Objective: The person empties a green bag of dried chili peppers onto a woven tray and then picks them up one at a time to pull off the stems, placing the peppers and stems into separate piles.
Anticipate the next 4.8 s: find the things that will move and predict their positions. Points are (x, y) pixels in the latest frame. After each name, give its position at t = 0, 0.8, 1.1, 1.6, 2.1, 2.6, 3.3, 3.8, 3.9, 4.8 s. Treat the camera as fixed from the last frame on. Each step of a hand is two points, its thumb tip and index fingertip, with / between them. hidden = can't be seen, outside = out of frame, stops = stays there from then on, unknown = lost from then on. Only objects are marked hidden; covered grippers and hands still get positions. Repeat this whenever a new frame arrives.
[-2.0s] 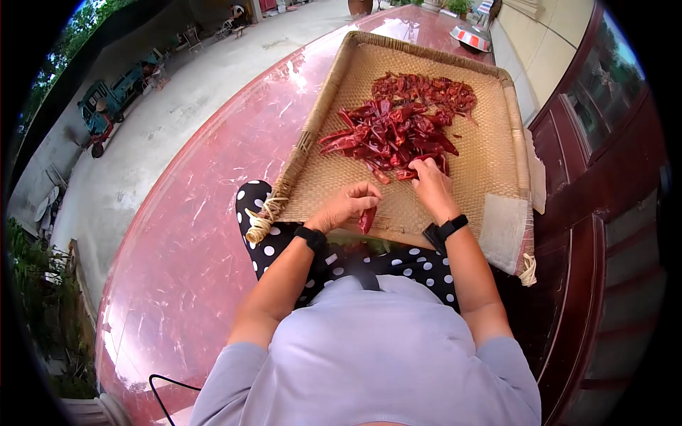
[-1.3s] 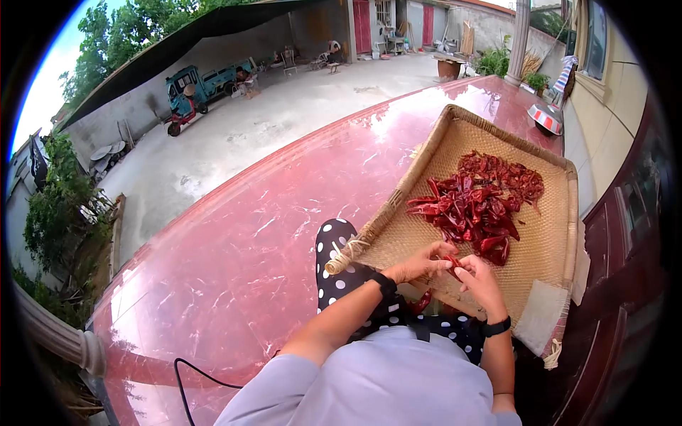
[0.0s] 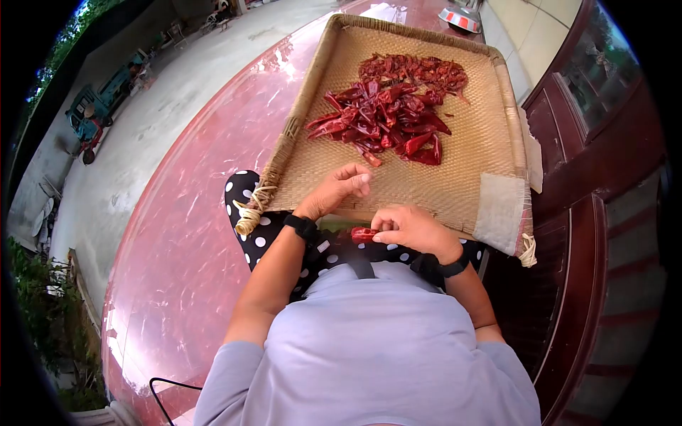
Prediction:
dried red chili pepper: (418, 143) (394, 162) (374, 181) (366, 223) hidden hidden hidden hidden hidden hidden
dried red chili pepper: hidden hidden hidden hidden (420, 156) (387, 175) (363, 230) hidden hidden hidden
dried red chili pepper: hidden hidden hidden hidden hidden (420, 160) (420, 160) (409, 163) (401, 156) (372, 210)
left hand: (365, 178)/(369, 178) (370, 179)/(374, 170) (363, 174)/(368, 172) (344, 155)/(360, 161) (352, 160)/(363, 166) (369, 171)/(371, 169) (358, 164)/(364, 169) (361, 169)/(364, 169) (364, 172)/(367, 170) (347, 155)/(364, 168)
right hand: (377, 234)/(380, 229) (402, 162)/(403, 156) (383, 184)/(384, 178) (387, 227)/(385, 217) (432, 158)/(431, 147) (395, 189)/(391, 185) (377, 236)/(370, 229) (419, 163)/(414, 156) (408, 162)/(406, 156) (380, 205)/(378, 199)

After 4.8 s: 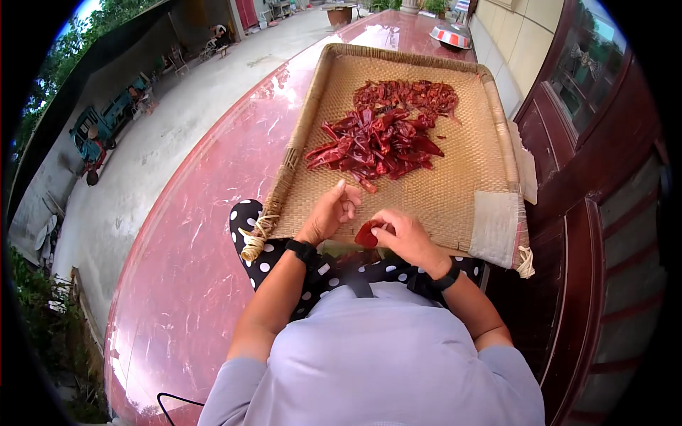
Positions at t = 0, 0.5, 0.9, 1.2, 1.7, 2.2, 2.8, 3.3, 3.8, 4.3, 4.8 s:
pile of whole dried chili peppers: (375, 144) (375, 144) (363, 146) (356, 154) (352, 168) (364, 172) stops
dried red chili pepper: hidden hidden hidden (419, 115) (419, 115) (402, 140) (402, 131) (364, 200) (370, 227) hidden hidden
left hand: (344, 183)/(360, 195) (346, 189)/(351, 187) (345, 187)/(347, 181) (355, 195)/(363, 193) (364, 202)/(371, 199) (363, 200)/(370, 198) (362, 199)/(369, 198) (361, 204)/(366, 202) (348, 190)/(363, 192) (356, 196)/(365, 197) (359, 195)/(367, 195)
right hand: (376, 230)/(374, 224) (390, 160)/(393, 143) (370, 116)/(377, 112) (359, 137)/(365, 133) (364, 138)/(377, 136) (400, 146)/(402, 140) (406, 133)/(400, 129) (373, 199)/(373, 188) (378, 224)/(377, 214) (388, 210)/(389, 195) (401, 200)/(401, 192)

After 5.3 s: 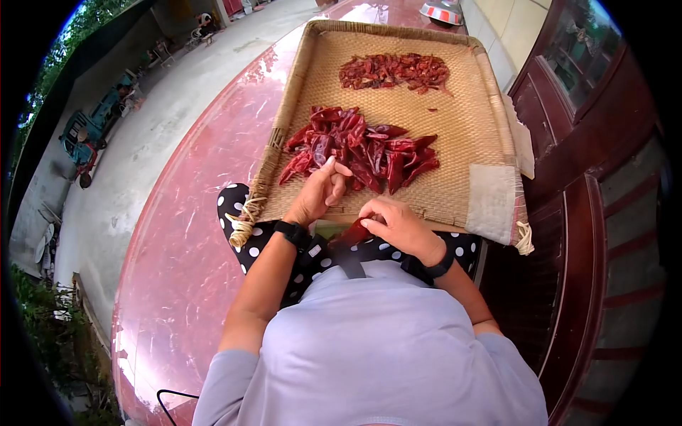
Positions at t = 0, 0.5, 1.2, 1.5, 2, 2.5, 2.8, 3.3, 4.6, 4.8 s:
dried red chili pepper: (395, 170) (399, 167) (369, 197) (356, 232) hidden hidden hidden hidden hidden hidden
left hand: (328, 157)/(349, 174) (340, 166)/(348, 179) (351, 179)/(355, 181) stops
right hand: (368, 219)/(369, 211) (391, 179)/(408, 162) (375, 209)/(380, 190) (368, 231)/(360, 224) (397, 189)/(392, 182) (415, 175)/(408, 164) (414, 176)/(411, 162) (413, 162)/(420, 151) (413, 181)/(411, 165) (431, 179)/(427, 165)

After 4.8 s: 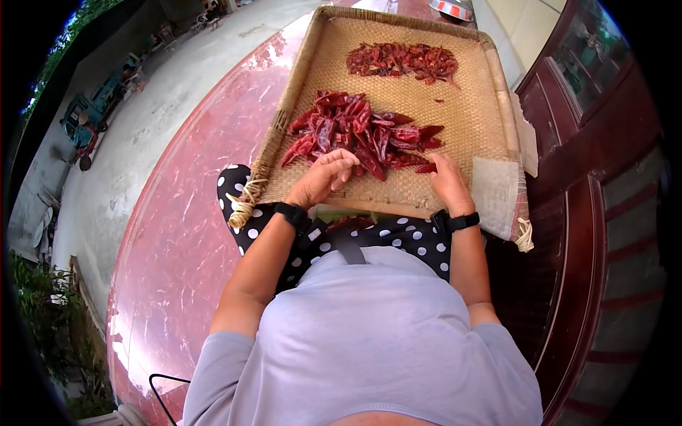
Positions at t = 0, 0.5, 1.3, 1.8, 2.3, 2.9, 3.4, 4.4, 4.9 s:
dried red chili pepper: (426, 167) (380, 165) (357, 209) hidden hidden hidden hidden hidden hidden
dried red chili pepper: (404, 161) (404, 161) (404, 161) (405, 161) (410, 159) (367, 188) hidden hidden hidden
left hand: (351, 160)/(357, 163) (361, 171)/(367, 168) (338, 145)/(343, 169) (340, 147)/(346, 169) (353, 162)/(357, 165) (341, 156)/(354, 159) (346, 158)/(354, 157) (348, 160)/(353, 161) (351, 162)/(355, 162)
right hand: (434, 169)/(432, 154) (387, 166)/(386, 159) (369, 200)/(371, 193) (421, 167)/(419, 156) (429, 168)/(423, 162) (388, 188)/(383, 183) (362, 217)/(365, 213) (430, 160)/(432, 155) (416, 164)/(424, 162)

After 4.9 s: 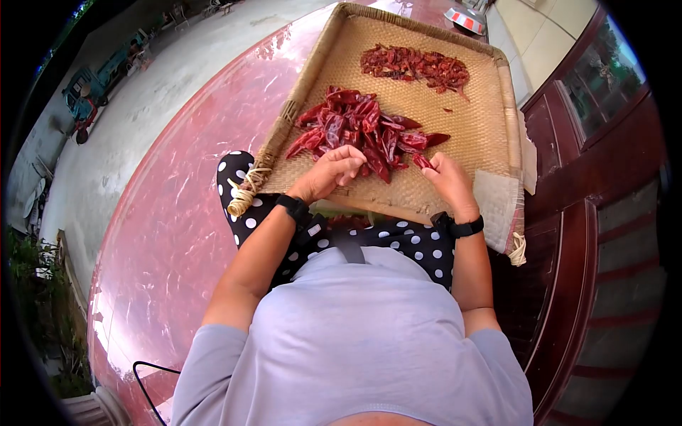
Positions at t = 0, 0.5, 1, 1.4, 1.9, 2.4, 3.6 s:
dried red chili pepper: (423, 162) (377, 169) hidden hidden hidden hidden hidden
dried red chili pepper: hidden hidden hidden hidden (407, 149) (373, 169) hidden
right hand: (422, 170)/(430, 169) (381, 172)/(381, 162) (355, 214)/(355, 208) (440, 138)/(439, 129) (419, 158)/(421, 151) (387, 175)/(386, 165) (405, 159)/(404, 146)

